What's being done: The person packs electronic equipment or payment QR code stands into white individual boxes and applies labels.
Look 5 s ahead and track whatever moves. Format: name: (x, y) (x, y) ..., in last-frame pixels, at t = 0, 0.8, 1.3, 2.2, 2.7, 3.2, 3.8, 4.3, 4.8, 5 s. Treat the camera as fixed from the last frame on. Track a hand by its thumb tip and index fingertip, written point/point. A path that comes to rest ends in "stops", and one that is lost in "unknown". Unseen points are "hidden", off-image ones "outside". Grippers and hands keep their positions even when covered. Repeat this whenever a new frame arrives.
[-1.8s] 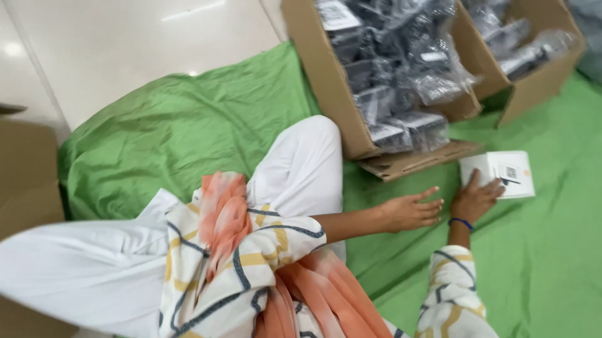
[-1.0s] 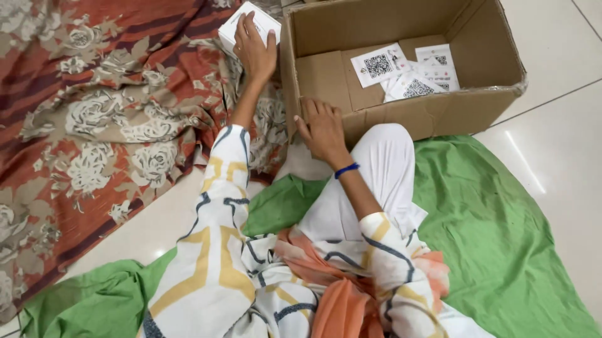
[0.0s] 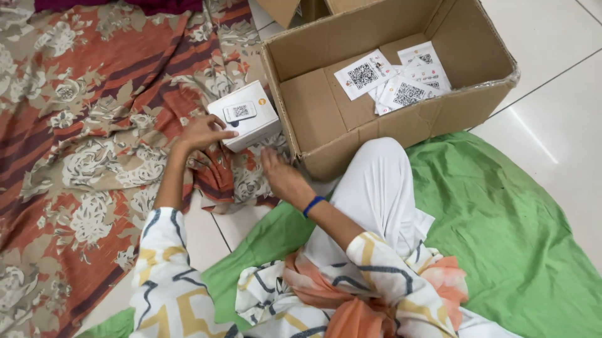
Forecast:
white product box: (245, 115) (342, 175) (487, 268) (502, 250) (493, 248) (492, 246) (488, 249) (485, 247) (478, 251) (465, 255)
left hand: (235, 136)/(219, 111) (338, 213)/(317, 131) (466, 285)/(523, 253) (473, 231)/(509, 230) (473, 281)/(501, 286) (466, 282)/(487, 281) (480, 307)/(497, 275) (480, 290)/(513, 267) (444, 254)/(496, 238) (431, 259)/(474, 238)
right hand: (272, 175)/(264, 154) (298, 237)/(360, 223) (512, 297)/(537, 291) (569, 304)/(573, 294) (542, 294)/(543, 287) (542, 298)/(545, 290) (566, 305)/(572, 296) outside (474, 267)/(502, 256) (451, 272)/(476, 253)

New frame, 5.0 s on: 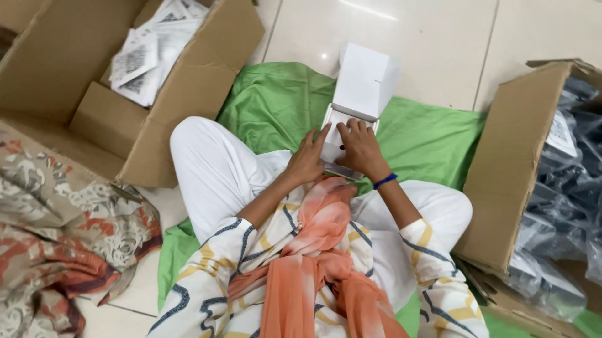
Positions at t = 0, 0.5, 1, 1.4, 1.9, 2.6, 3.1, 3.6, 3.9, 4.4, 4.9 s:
plastic-wrapped QR code stand: hidden hidden hidden outside outside outside outside (296, 115) (277, 110) (268, 114) (355, 135)
cardboard carton of QR cards: (127, 83) (122, 76) (132, 81) (114, 86) stops
left hand: (318, 160)/(326, 119) (156, 124)/(137, 135) (143, 93)/(119, 90) (430, 140)/(440, 94) (537, 160)/(574, 138) (582, 153)/outside outside (297, 121)/(291, 109) (267, 84)/(254, 84) (268, 108)/(258, 89) (357, 110)/(345, 94)
right hand: (338, 157)/(339, 128) (263, 132)/(264, 120) (241, 115)/(239, 105) (416, 145)/(448, 125) (560, 153)/(578, 126) outside outside (309, 104)/(315, 98) (297, 65)/(313, 60) (272, 98)/(277, 87) (370, 106)/(372, 101)

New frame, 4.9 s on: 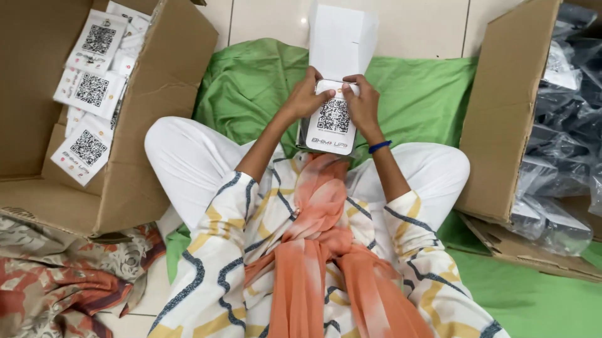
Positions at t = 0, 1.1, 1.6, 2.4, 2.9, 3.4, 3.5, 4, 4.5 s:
plastic-wrapped QR code stand: (333, 118) (310, 133) (310, 133) (310, 133) (310, 133) (310, 133) (310, 133) hidden hidden
QR code card: hidden hidden hidden (236, 92) (317, 141) (341, 113) (336, 116) (336, 102) (321, 127)
QR code card: hidden hidden hidden (91, 87) (190, 109) stops
left hand: (333, 91)/(319, 76) (99, 80)/(69, 50) (90, 102)/(87, 102) (65, 95)/(46, 90) (241, 96)/(240, 90) (313, 120)/(326, 111) (307, 122)/(321, 114) (333, 147)/(348, 144) (304, 123)/(297, 114)
right hand: (346, 83)/(347, 78) (98, 82)/(92, 76) (111, 115)/(96, 84) (271, 94)/(273, 88) (353, 145)/(347, 138) (358, 126)/(355, 116) (355, 130)/(350, 120) (355, 114)/(348, 104) (333, 123)/(344, 114)

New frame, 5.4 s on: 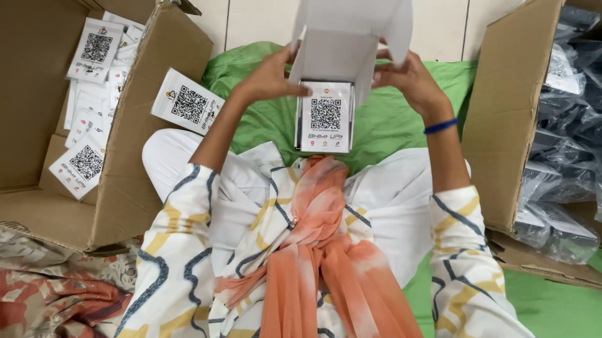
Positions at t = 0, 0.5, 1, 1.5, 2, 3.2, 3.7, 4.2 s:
white product box: (326, 101) (328, 109) (326, 107) (327, 119) (337, 96) (343, 85) (365, 109) outside
left hand: (309, 89)/(304, 38) (306, 123)/(308, 70) (306, 126)/(309, 72) (291, 143)/(305, 97) (313, 92)/(317, 64) (312, 109)/(319, 75) (351, 145)/(361, 105) outside
right hand: (377, 71)/(376, 37) (361, 116)/(365, 76) (358, 119)/(363, 81) (346, 158)/(345, 121) (364, 107)/(367, 86) (362, 113)/(368, 67) (372, 141)/(377, 94) outside

